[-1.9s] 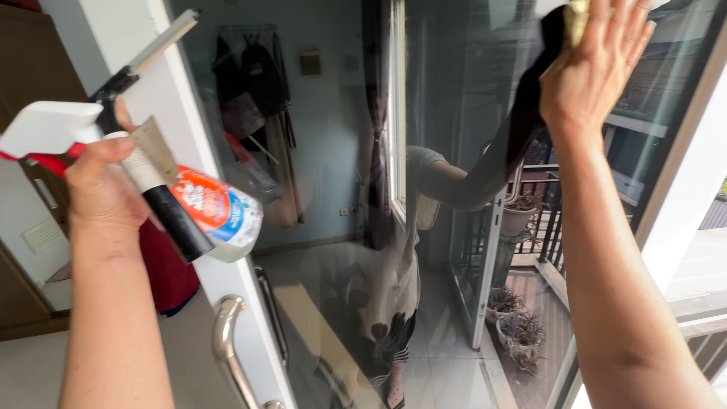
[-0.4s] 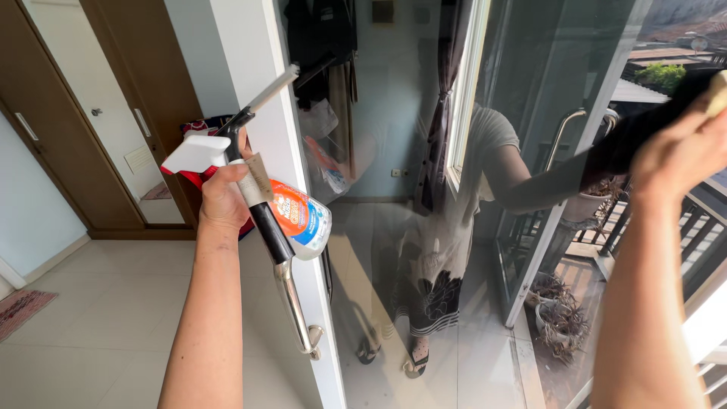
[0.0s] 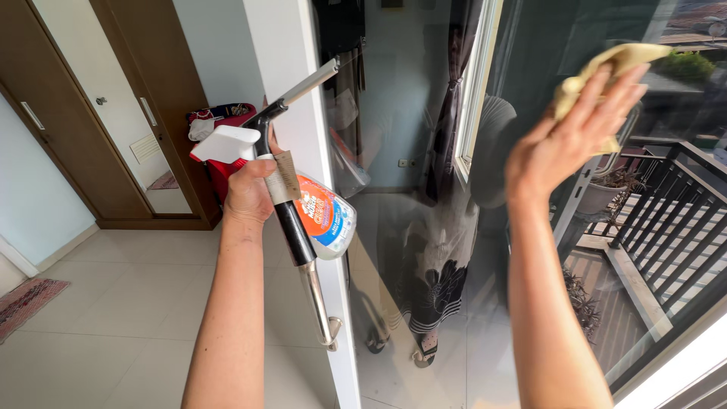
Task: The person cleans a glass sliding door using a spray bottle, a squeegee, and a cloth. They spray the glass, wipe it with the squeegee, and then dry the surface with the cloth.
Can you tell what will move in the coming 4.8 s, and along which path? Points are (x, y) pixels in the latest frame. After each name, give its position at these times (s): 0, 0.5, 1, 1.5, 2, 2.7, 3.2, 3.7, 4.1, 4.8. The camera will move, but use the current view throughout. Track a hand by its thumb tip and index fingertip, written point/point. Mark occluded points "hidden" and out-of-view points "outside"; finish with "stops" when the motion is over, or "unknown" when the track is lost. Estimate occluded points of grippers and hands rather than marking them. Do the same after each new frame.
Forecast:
spray bottle and squeegee bunch: (278, 184) (297, 178) (306, 172) (304, 171) (277, 176) (269, 184) (291, 252) (317, 281) (325, 285) (326, 296)
yellow cloth: (604, 91) (401, 102) (392, 136) (466, 135) (601, 129) outside outside (642, 191) (577, 196) (381, 206)
left hand: (266, 166)/(274, 153) (285, 160)/(296, 149) (300, 156)/(305, 142) (296, 153)/(302, 141) (266, 155)/(276, 143) (258, 162)/(261, 136) (288, 231)/(290, 207) (311, 263)/(319, 242) (316, 272)/(328, 236) (319, 283)/(330, 256)
right hand: (566, 107)/(605, 68) (389, 129)/(391, 82) (391, 158)/(376, 124) (462, 155)/(458, 124) (580, 161)/(602, 118) outside unknown

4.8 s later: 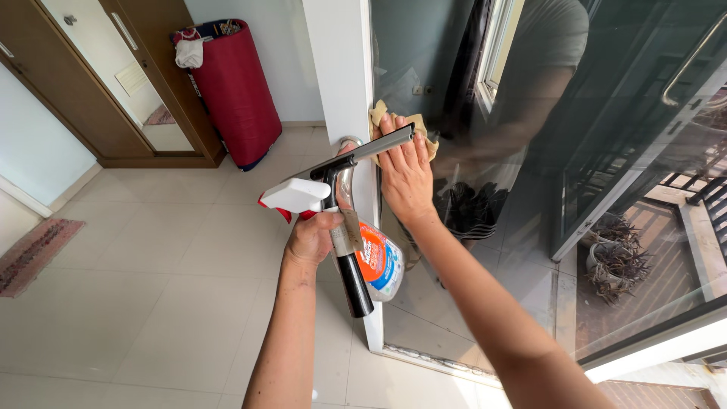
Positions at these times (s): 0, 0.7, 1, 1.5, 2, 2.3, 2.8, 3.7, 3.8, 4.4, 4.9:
spray bottle and squeegee bunch: (341, 233) (322, 228) (314, 229) (316, 230) (296, 245) (304, 269) (306, 266) (319, 255) (317, 252) (303, 253) (301, 261)
yellow cloth: (401, 133) (519, 161) (590, 176) outside outside outside (632, 229) (379, 192) (380, 196) (484, 229) (618, 261)
left hand: (332, 219)/(343, 189) (317, 217)/(324, 173) (308, 221)/(309, 175) (312, 223)/(309, 179) (292, 241)/(283, 184) (299, 263)/(297, 214) (294, 258)/(301, 248) (312, 244)/(318, 236) (308, 239)/(314, 230) (292, 241)/(297, 228) (294, 261)/(297, 247)
right hand: (389, 159)/(377, 128) (513, 180)/(508, 150) (577, 196)/(584, 161) outside outside outside (578, 236)/(633, 218) (368, 212)/(358, 185) (381, 218)/(366, 191) (482, 246)/(470, 219) (598, 277)/(606, 250)

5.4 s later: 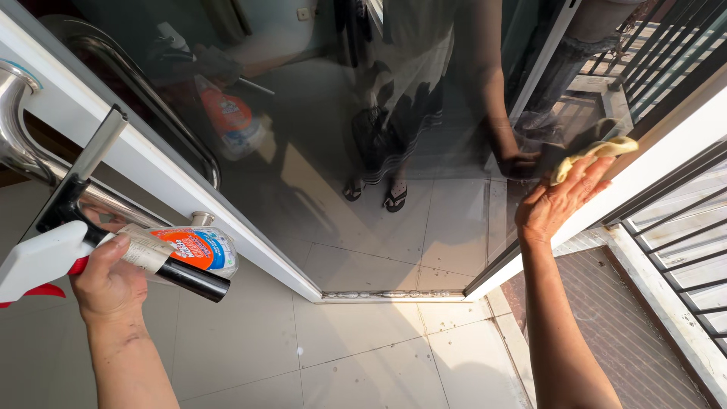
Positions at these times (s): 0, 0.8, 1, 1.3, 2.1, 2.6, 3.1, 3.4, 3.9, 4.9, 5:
spray bottle and squeegee bunch: (131, 248) (188, 242) (187, 235) (183, 238) (157, 249) (157, 248) (141, 252) (121, 262) (124, 271) (128, 203) (134, 198)
yellow cloth: (591, 159) (500, 178) (433, 168) (389, 174) (299, 127) (258, 194) (384, 175) (477, 160) (587, 164) (330, 160) (320, 161)
left hand: (122, 246)/(101, 199) (195, 239)/(182, 228) (205, 228)/(201, 222) (202, 229)/(197, 224) (178, 253)/(183, 247) (169, 249)/(175, 238) (157, 249)/(154, 243) (140, 260)/(107, 223) (138, 272)/(97, 229) (134, 204)/(101, 151) (134, 200)/(97, 143)
right hand: (547, 173)/(587, 152) (462, 193)/(496, 170) (406, 185)/(420, 156) (371, 195)/(364, 169) (290, 150)/(275, 118) (259, 213)/(237, 192) (382, 188)/(368, 169) (466, 177)/(470, 153) (551, 180)/(586, 158) (309, 169)/(326, 145) (294, 172)/(305, 145)

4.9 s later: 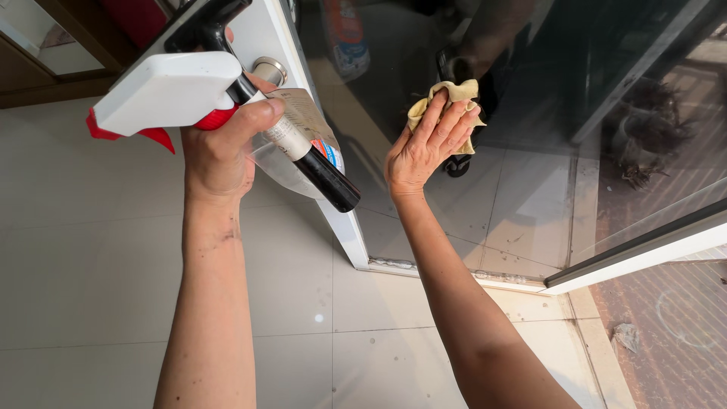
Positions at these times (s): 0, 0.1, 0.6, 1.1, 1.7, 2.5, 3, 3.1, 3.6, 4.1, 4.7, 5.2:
spray bottle and squeegee bunch: (256, 108) (263, 103) (250, 117) (224, 143) (233, 151) (295, 184) (309, 116) (298, 92) (294, 32) (292, 22) (290, 15) (272, 10)
yellow cloth: (446, 114) (433, 112) (363, 132) (451, 147) (592, 164) hidden hidden hidden outside outside outside outside
left hand: (266, 108)/(237, 42) (270, 102)/(236, 32) (253, 114)/(226, 43) (233, 143)/(205, 99) (209, 140)/(205, 99) (302, 185)/(252, 116) (317, 113)/(309, 86) (304, 89)/(292, 50) (290, 16)/outside (287, 4)/outside outside outside
right hand: (416, 121)/(450, 94) (397, 122)/(424, 90) (358, 156)/(339, 133) (457, 172)/(434, 143) (554, 181)/(592, 157) outside unknown

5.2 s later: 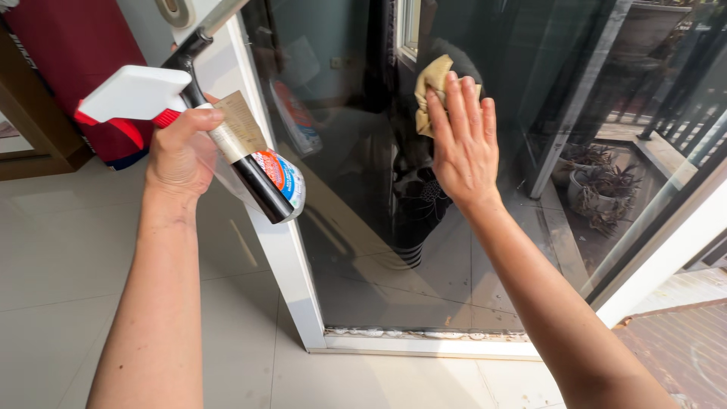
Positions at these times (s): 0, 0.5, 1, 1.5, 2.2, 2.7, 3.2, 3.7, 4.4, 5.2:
spray bottle and squeegee bunch: (222, 131) (216, 133) (469, 213) (571, 229) (520, 246) (462, 249) (333, 255) (236, 219) (240, 199) (239, 207)
yellow cloth: (444, 95) (616, 108) outside outside (684, 206) (674, 174) (481, 158) (323, 133) (394, 172) (328, 182)
left hand: (210, 116)/(210, 90) (208, 123)/(206, 101) (481, 216)/(470, 149) (603, 233)/(554, 134) (543, 252)/(500, 169) (481, 249)/(441, 171) (349, 249)/(316, 199) (242, 214)/(219, 186) (241, 191)/(228, 168) (245, 204)/(229, 179)
right hand: (446, 129)/(434, 90) (588, 150)/(612, 101) (698, 123)/outside outside (652, 220)/(688, 197) (632, 180)/(674, 156) (451, 163)/(476, 136) (304, 156)/(297, 120) (390, 194)/(376, 168) (327, 208)/(308, 180)

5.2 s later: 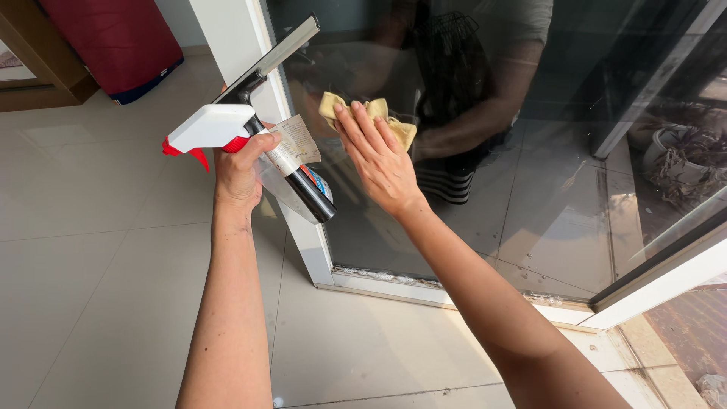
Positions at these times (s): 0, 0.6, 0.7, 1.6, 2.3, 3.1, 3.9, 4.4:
spray bottle and squeegee bunch: (267, 142) (271, 147) (271, 149) (259, 145) (259, 147) (260, 151) (258, 149) (245, 148)
yellow cloth: (367, 123) (609, 110) (605, 124) (544, 208) (564, 219) (603, 186) (333, 152) (376, 159)
left hand: (273, 139)/(257, 109) (273, 140)/(251, 97) (276, 141)/(249, 91) (261, 137)/(240, 96) (266, 140)/(239, 91) (264, 145)/(237, 88) (264, 147)/(235, 89) (248, 143)/(233, 95)
right hand: (363, 153)/(345, 118) (583, 145)/(603, 111) (579, 158)/(596, 124) (525, 217)/(543, 195) (550, 219)/(555, 198) (607, 184)/(621, 181) (314, 157)/(317, 131) (376, 170)/(372, 157)

